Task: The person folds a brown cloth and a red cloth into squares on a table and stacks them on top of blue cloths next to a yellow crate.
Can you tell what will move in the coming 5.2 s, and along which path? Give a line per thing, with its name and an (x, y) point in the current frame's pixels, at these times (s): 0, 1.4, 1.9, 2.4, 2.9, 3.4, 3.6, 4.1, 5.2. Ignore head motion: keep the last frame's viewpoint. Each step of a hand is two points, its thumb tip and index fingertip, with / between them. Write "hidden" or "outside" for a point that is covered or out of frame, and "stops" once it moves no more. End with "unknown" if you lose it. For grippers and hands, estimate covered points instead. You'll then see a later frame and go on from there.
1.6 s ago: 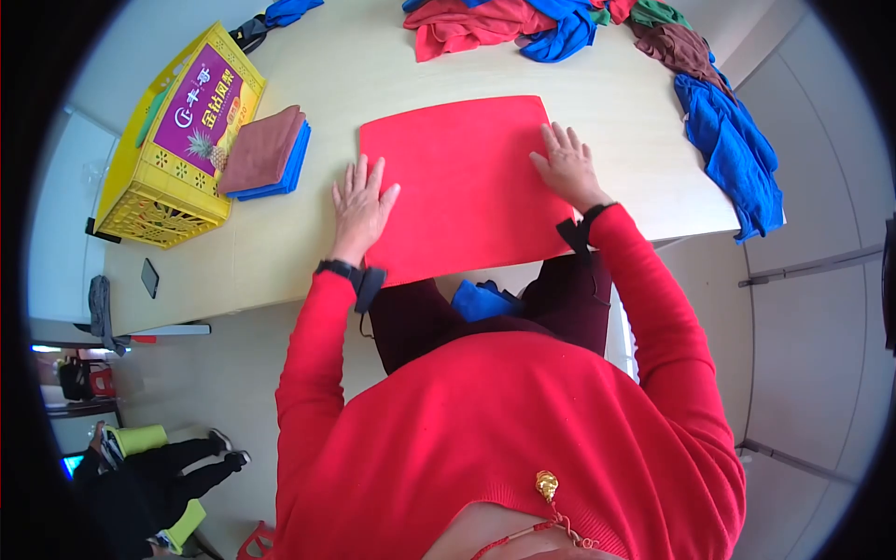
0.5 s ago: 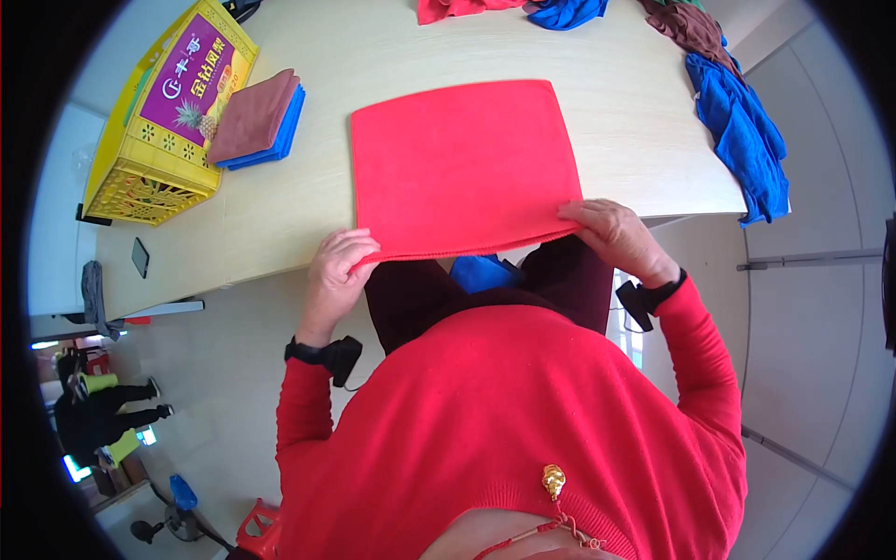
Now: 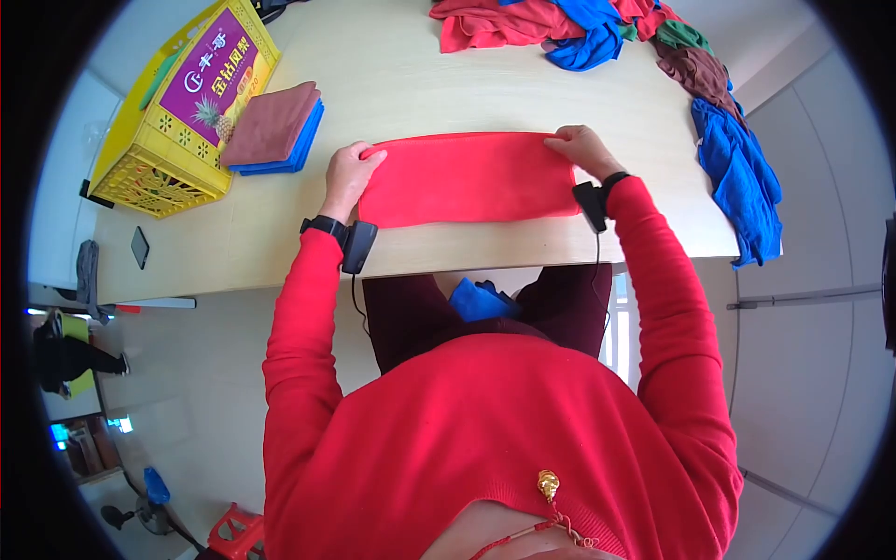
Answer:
red cloth: (469, 178) (474, 194) (475, 195) (475, 200) (476, 199) (476, 199) (476, 199) (476, 199) (480, 187)
left hand: (382, 153)/(375, 158) (380, 210)/(357, 181) (433, 261)/(439, 225) (440, 250)/(445, 215) (445, 219)/(434, 181) (394, 212)/(376, 179) (462, 220)/(458, 183) (393, 237)/(386, 200) (449, 165)/(447, 152)
right hand: (544, 141)/(549, 146) (571, 195)/(580, 192) (575, 216)/(581, 199) (571, 199)/(578, 181) (487, 211)/(503, 173) (545, 195)/(562, 162) (477, 213)/(488, 176) (543, 203)/(557, 172) (459, 243)/(457, 201)

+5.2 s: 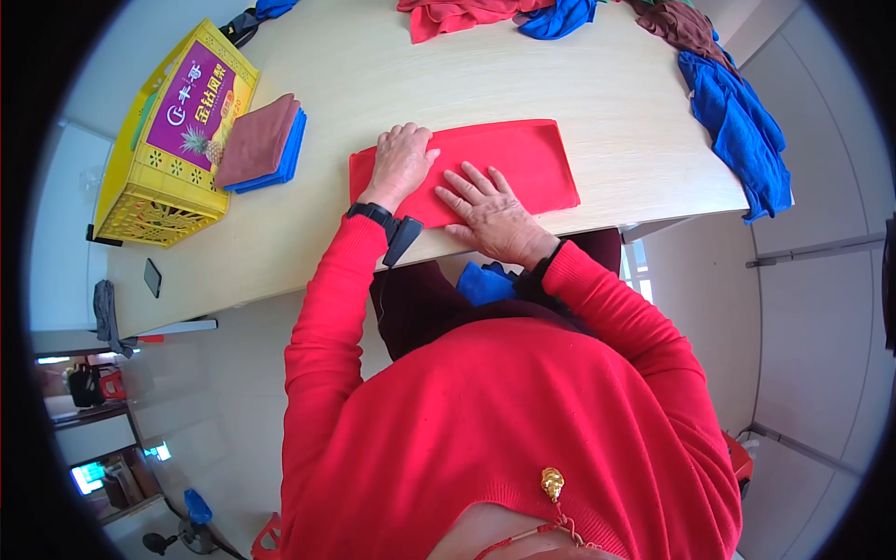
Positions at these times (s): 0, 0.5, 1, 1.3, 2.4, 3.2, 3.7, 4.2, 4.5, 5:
red cloth: (465, 168) (466, 165) (459, 177) (459, 177) (468, 160) (497, 159) (490, 175) stops
left hand: (430, 150)/(427, 138) (438, 149)/(433, 139) (436, 193)/(420, 157) (380, 193)/(348, 180) (462, 126)/(456, 116) (466, 164)/(459, 141) (474, 193)/(469, 156) (439, 208)/(433, 175) (452, 223)/(454, 192) (456, 215)/(466, 191)
right hand: (447, 225)/(440, 184) (449, 230)/(439, 188) (477, 181)/(482, 144) (521, 166)/(535, 132) (423, 245)/(429, 205) (451, 248)/(458, 216) (463, 182)/(468, 154) unknown

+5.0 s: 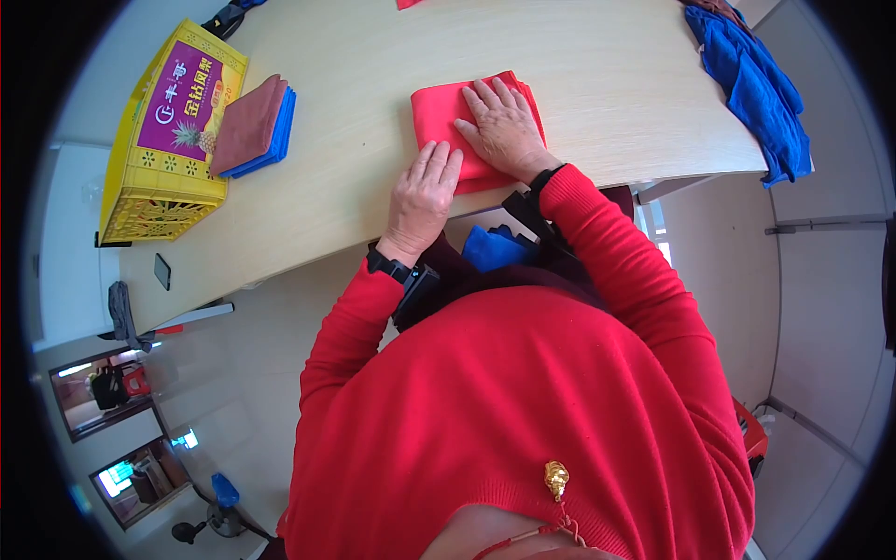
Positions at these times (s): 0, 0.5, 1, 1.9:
left hand: (447, 177)/(455, 151) (452, 182)/(452, 160) (450, 175)/(455, 161) (423, 201)/(435, 182)

